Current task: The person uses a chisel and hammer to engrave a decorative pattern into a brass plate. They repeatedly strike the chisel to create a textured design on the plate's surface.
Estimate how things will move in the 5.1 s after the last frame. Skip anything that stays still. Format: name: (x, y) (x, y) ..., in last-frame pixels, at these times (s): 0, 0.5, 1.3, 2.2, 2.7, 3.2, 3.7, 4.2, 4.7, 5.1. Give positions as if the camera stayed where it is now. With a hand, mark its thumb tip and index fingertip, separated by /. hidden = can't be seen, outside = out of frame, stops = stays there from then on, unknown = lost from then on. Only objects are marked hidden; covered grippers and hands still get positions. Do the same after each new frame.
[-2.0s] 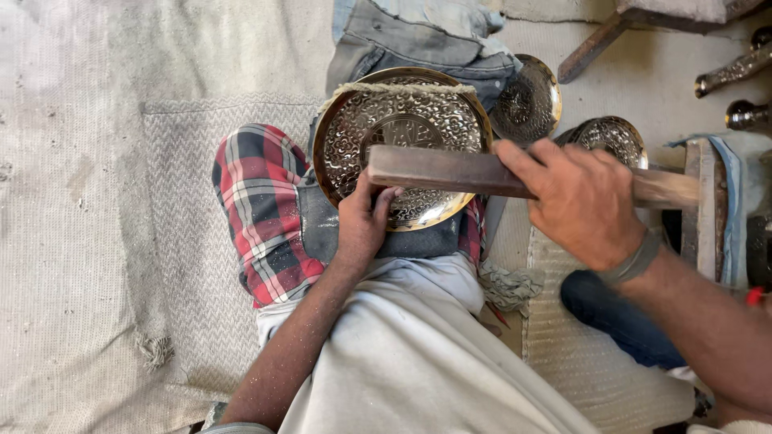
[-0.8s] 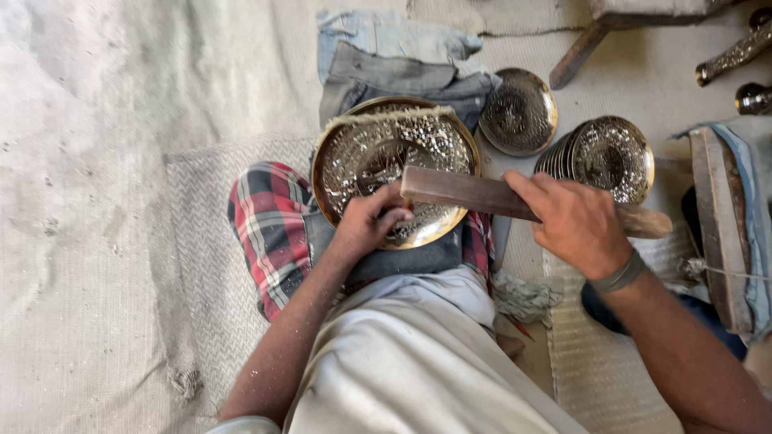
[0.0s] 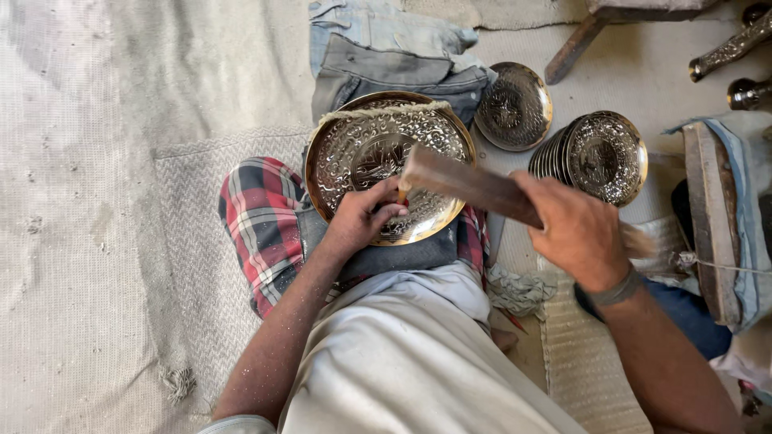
wooden mallet stick: (519, 203) (555, 163) (563, 205) (528, 216) (508, 228) (515, 236) (532, 242) (500, 259) (520, 246) (526, 252)
small orange-handled chisel: (402, 197) (403, 194) (413, 204) (414, 208) (412, 209) (416, 219) (416, 223) stops
left hand: (402, 212)/(402, 177) (407, 214)/(403, 179) (411, 222)/(419, 187) (412, 224)/(421, 192) (411, 225)/(421, 194) (404, 235)/(423, 206) (407, 235)/(428, 209) stops
right hand: (526, 222)/(517, 173) (525, 216)/(534, 161) (512, 242)/(529, 209) (518, 253)/(527, 207) (516, 257)/(522, 214) (508, 270)/(524, 227) (498, 274)/(512, 251) (502, 277)/(518, 238) (500, 275)/(513, 240) (498, 271)/(514, 242)

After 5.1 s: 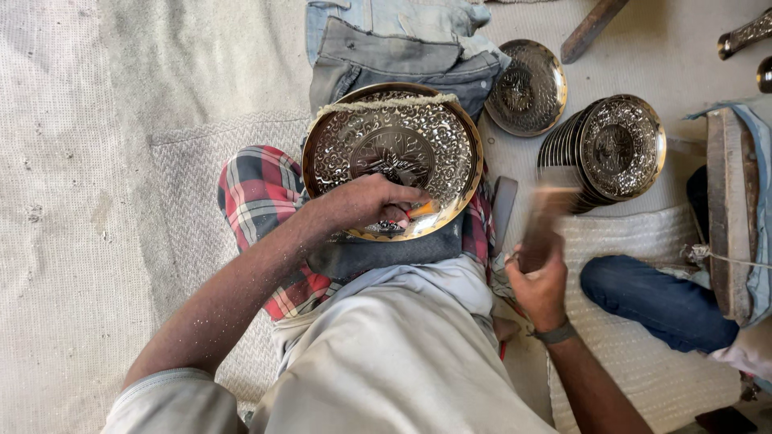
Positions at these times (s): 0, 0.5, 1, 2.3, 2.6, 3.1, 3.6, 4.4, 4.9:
wooden mallet stick: (538, 239) (495, 146) (497, 168) (480, 163) (457, 150) (503, 167) (520, 218) (501, 230) (558, 215)
small orange-handled chisel: (417, 212) (378, 174) (359, 195) (361, 199) (361, 186) (389, 174) (418, 193) stops
left hand: (410, 225)/(432, 197) (385, 193)/(377, 156) (373, 205)/(353, 186) (376, 203)/(357, 187) (374, 201)/(355, 178) (395, 198)/(390, 166) (409, 211)/(428, 179) (405, 213)/(426, 182) (405, 207)/(422, 174)
right hand: (508, 258)/(525, 228) (464, 191)/(492, 156) (477, 217)/(501, 162) (479, 167)/(451, 128) (485, 159)/(454, 127) (503, 208)/(515, 160) (503, 244)/(517, 215) (506, 248)/(521, 211) (514, 237)/(541, 207)

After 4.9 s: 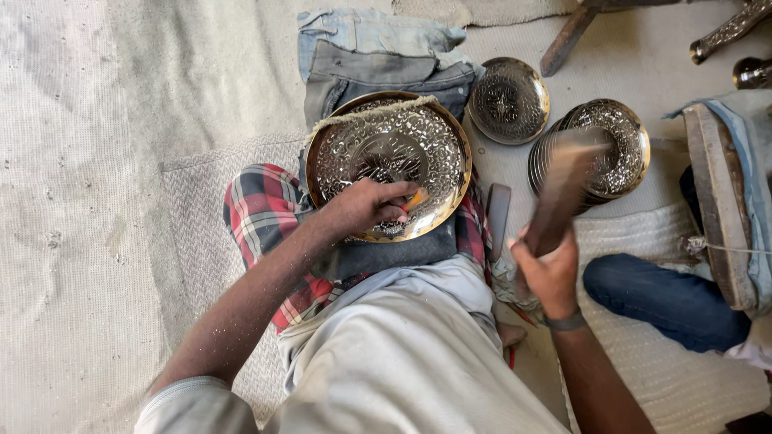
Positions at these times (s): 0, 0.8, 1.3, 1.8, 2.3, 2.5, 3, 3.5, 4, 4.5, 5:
wooden mallet stick: (550, 217) (509, 214) (494, 229) (514, 215) (530, 205) (504, 218) (499, 224) (508, 220) (505, 211) (498, 236) (529, 226)
left hand: (404, 219)/(418, 187) (404, 214)/(418, 185) (404, 217)/(420, 187) (405, 212)/(418, 180) (405, 211)/(418, 180) (405, 212)/(418, 180) (405, 211)/(420, 181) (406, 211)/(421, 181) (408, 210)/(425, 181) (408, 216)/(428, 192) (411, 218)/(434, 193)
right hand: (510, 241)/(533, 210) (502, 245)/(517, 209) (504, 248)/(513, 212) (507, 237)/(519, 211) (502, 234)/(521, 203) (502, 242)/(518, 204) (506, 245)/(516, 208) (505, 244)/(521, 206) (505, 243)/(521, 205) (503, 248)/(523, 216) (509, 253)/(528, 218)

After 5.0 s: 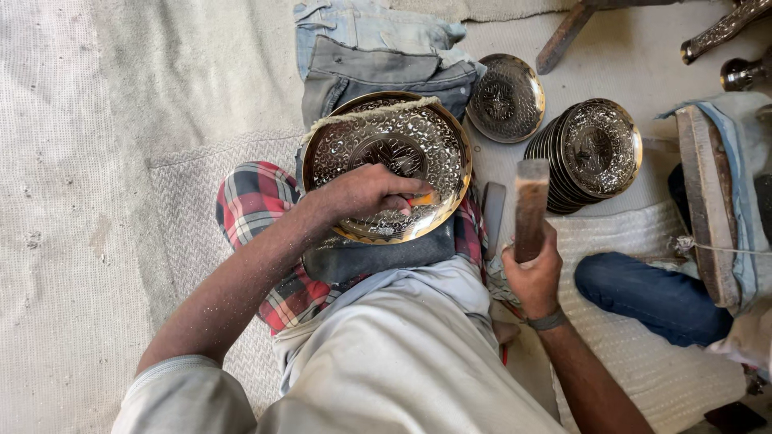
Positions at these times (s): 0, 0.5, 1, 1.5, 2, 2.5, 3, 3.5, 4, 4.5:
wooden mallet stick: (530, 223) (506, 226) (491, 173) (440, 187) (458, 150) (460, 159) (432, 156) (444, 158) (490, 135) (506, 169)
small orange-handled chisel: (417, 201) (418, 197) (374, 152) (344, 207) (344, 209) (346, 210) (345, 206) (348, 206) (316, 185) (413, 193)
left hand: (414, 213)/(438, 188) (411, 209)/(432, 186) (379, 178)/(375, 145) (359, 210)/(336, 192) (359, 214)/(337, 197) (360, 213)/(342, 200) (359, 216)/(339, 196) (360, 213)/(337, 193) (337, 193)/(313, 174) (410, 213)/(421, 181)
right hand: (509, 249)/(529, 215) (513, 249)/(530, 215) (466, 217)/(491, 185) (446, 199)/(427, 155) (458, 163)/(418, 124) (446, 168)/(418, 135) (449, 177)/(423, 128) (438, 164)/(411, 131) (460, 181)/(492, 136) (484, 215)/(504, 185)

